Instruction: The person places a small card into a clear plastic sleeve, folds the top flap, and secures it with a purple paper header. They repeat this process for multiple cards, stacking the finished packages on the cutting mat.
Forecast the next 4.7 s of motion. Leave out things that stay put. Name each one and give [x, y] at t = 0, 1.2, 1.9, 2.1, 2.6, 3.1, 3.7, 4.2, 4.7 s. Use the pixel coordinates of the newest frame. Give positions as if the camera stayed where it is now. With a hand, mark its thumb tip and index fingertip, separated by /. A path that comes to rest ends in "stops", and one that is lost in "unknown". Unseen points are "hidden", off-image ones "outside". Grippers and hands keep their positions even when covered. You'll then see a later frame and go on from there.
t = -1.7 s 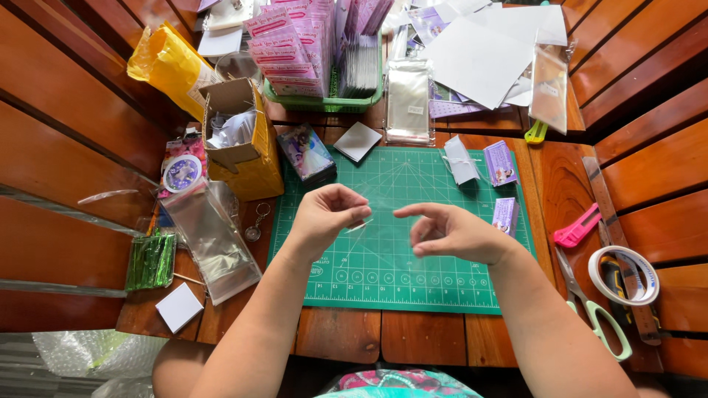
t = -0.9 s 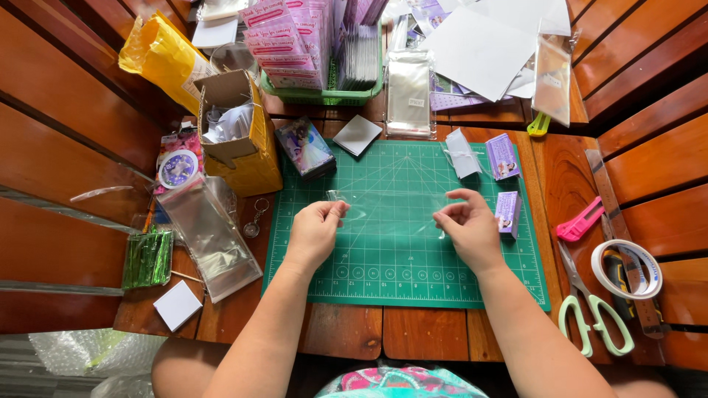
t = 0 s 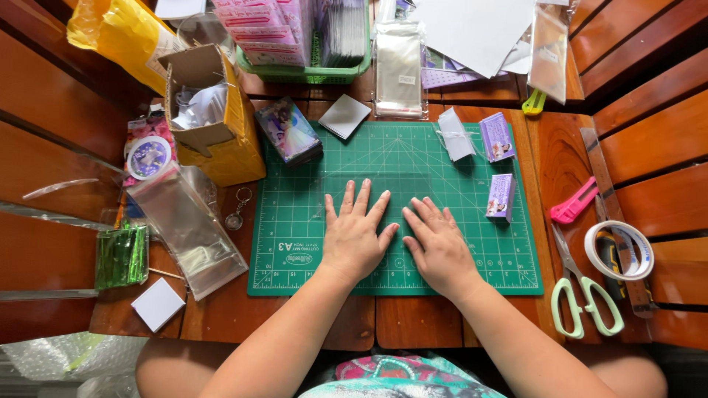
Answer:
purple folded paper header: [500, 197] [500, 197] [500, 197] [500, 197] [500, 194] [416, 197] [423, 202] stops
right hand: [405, 237]/[404, 211] [401, 238]/[408, 211] [407, 235]/[411, 209] [467, 178]/[472, 161] [497, 219]/[500, 172] [418, 243]/[425, 161] [415, 173]/[414, 171] stops

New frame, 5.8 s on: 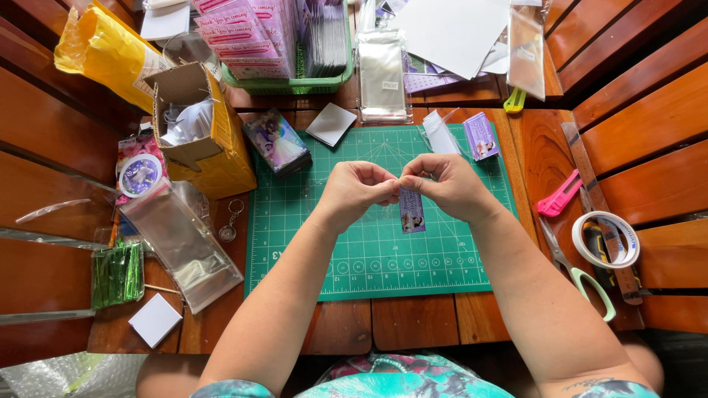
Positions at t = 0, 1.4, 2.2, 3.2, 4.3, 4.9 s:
left hand: [399, 186]/[399, 184] [396, 187]/[395, 184] [397, 186]/[396, 184] [399, 189]/[398, 186] [400, 190]/[397, 188] [399, 172]/[399, 171]

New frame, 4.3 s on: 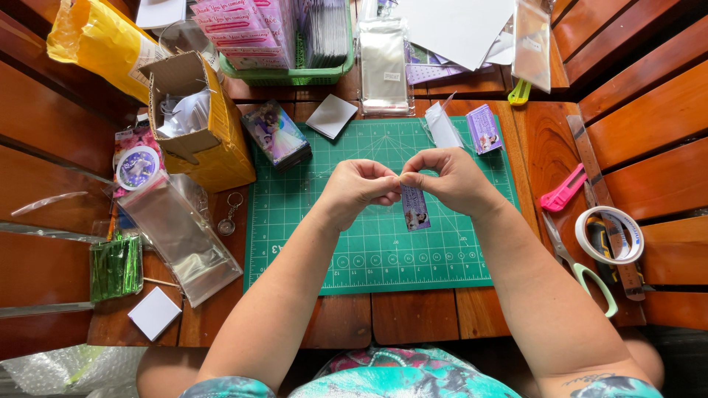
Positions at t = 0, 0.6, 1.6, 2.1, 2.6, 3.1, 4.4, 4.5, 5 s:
purple folded paper header: [415, 205] [410, 192] [407, 185] [400, 189] [471, 171] [482, 165] [502, 159] stops
thin tape backing strip: [447, 101] [447, 101] [447, 101] [447, 101] [447, 101] hidden [485, 88] [487, 84] [492, 73]
left hand: [400, 184]/[398, 181] [400, 165]/[400, 165] [389, 169]/[390, 169] [404, 185]/[404, 177] [421, 113]/[421, 112] [446, 91]/[444, 89] [438, 99]/[434, 96] [460, 93]/[446, 93] [465, 101]/[459, 102]
right hand: [401, 180]/[402, 178] [402, 168]/[406, 165] [432, 163]/[433, 169] [413, 192]/[412, 167] [480, 179]/[491, 165] [497, 165]/[501, 152] [518, 160]/[522, 147] [517, 160]/[521, 146] [514, 165]/[517, 150]

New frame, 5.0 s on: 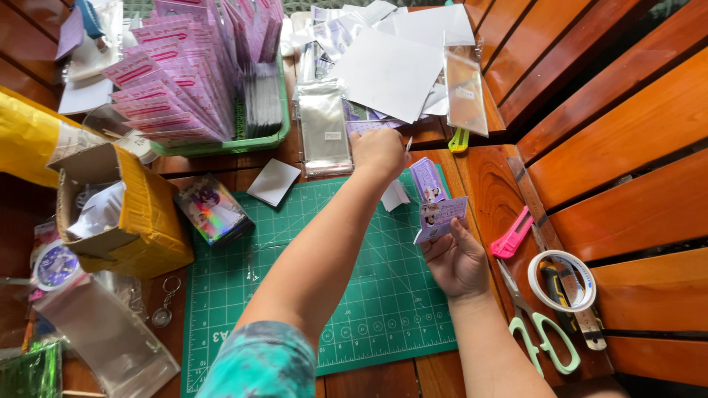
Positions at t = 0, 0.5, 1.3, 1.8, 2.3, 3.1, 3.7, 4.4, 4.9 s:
purple folded paper header: [441, 219] [431, 224] [407, 235] [405, 234] [409, 232] [387, 240] [370, 250] stops
thin tape backing strip: [408, 144] [117, 140] hidden hidden hidden hidden hidden hidden hidden
left hand: [405, 154]/[400, 155] [121, 146]/[110, 152] [117, 151]/[113, 142] [351, 270]/[350, 246] [350, 270]/[350, 248] [344, 269]/[346, 244] stops
right hand: [456, 219]/[456, 205] [440, 225]/[445, 208] [410, 233]/[419, 221] [403, 234]/[423, 206] [411, 228]/[415, 214] [384, 237]/[384, 221] [367, 249]/[363, 228] stops

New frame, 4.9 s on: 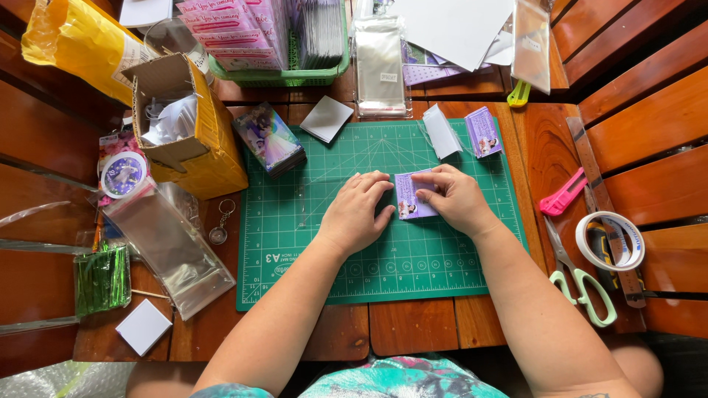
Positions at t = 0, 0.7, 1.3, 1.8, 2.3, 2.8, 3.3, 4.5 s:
clear plastic sleeve: [355, 202] [355, 202] [355, 202] [355, 202] [355, 202] [355, 202] [355, 202] [334, 203]
purple folded paper header: [416, 195] [416, 195] [416, 195] [416, 195] [416, 196] [416, 196] [417, 195] [394, 184]
left hand: [392, 211]/[391, 187] [391, 211]/[392, 188] [392, 211]/[392, 187] [392, 210]/[392, 187] [393, 210]/[391, 187] [397, 207]/[392, 188] [401, 216]/[398, 176] [387, 197]/[383, 180]

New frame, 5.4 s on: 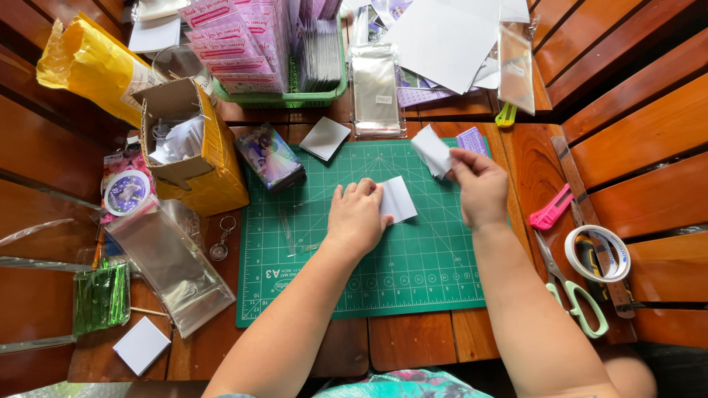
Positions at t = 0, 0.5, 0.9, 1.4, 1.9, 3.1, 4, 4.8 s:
left hand: [391, 220]/[379, 189] [391, 218]/[381, 190] [380, 198]/[384, 182] [389, 238]/[401, 224] [389, 214]/[383, 188] [371, 209]/[368, 200] [369, 210]/[369, 204] [384, 220]/[375, 193]
right hand: [453, 160]/[452, 148] [451, 159]/[459, 153] [430, 183]/[431, 179] [413, 199]/[410, 190] [411, 195]/[405, 174] [390, 207]/[383, 199] stops

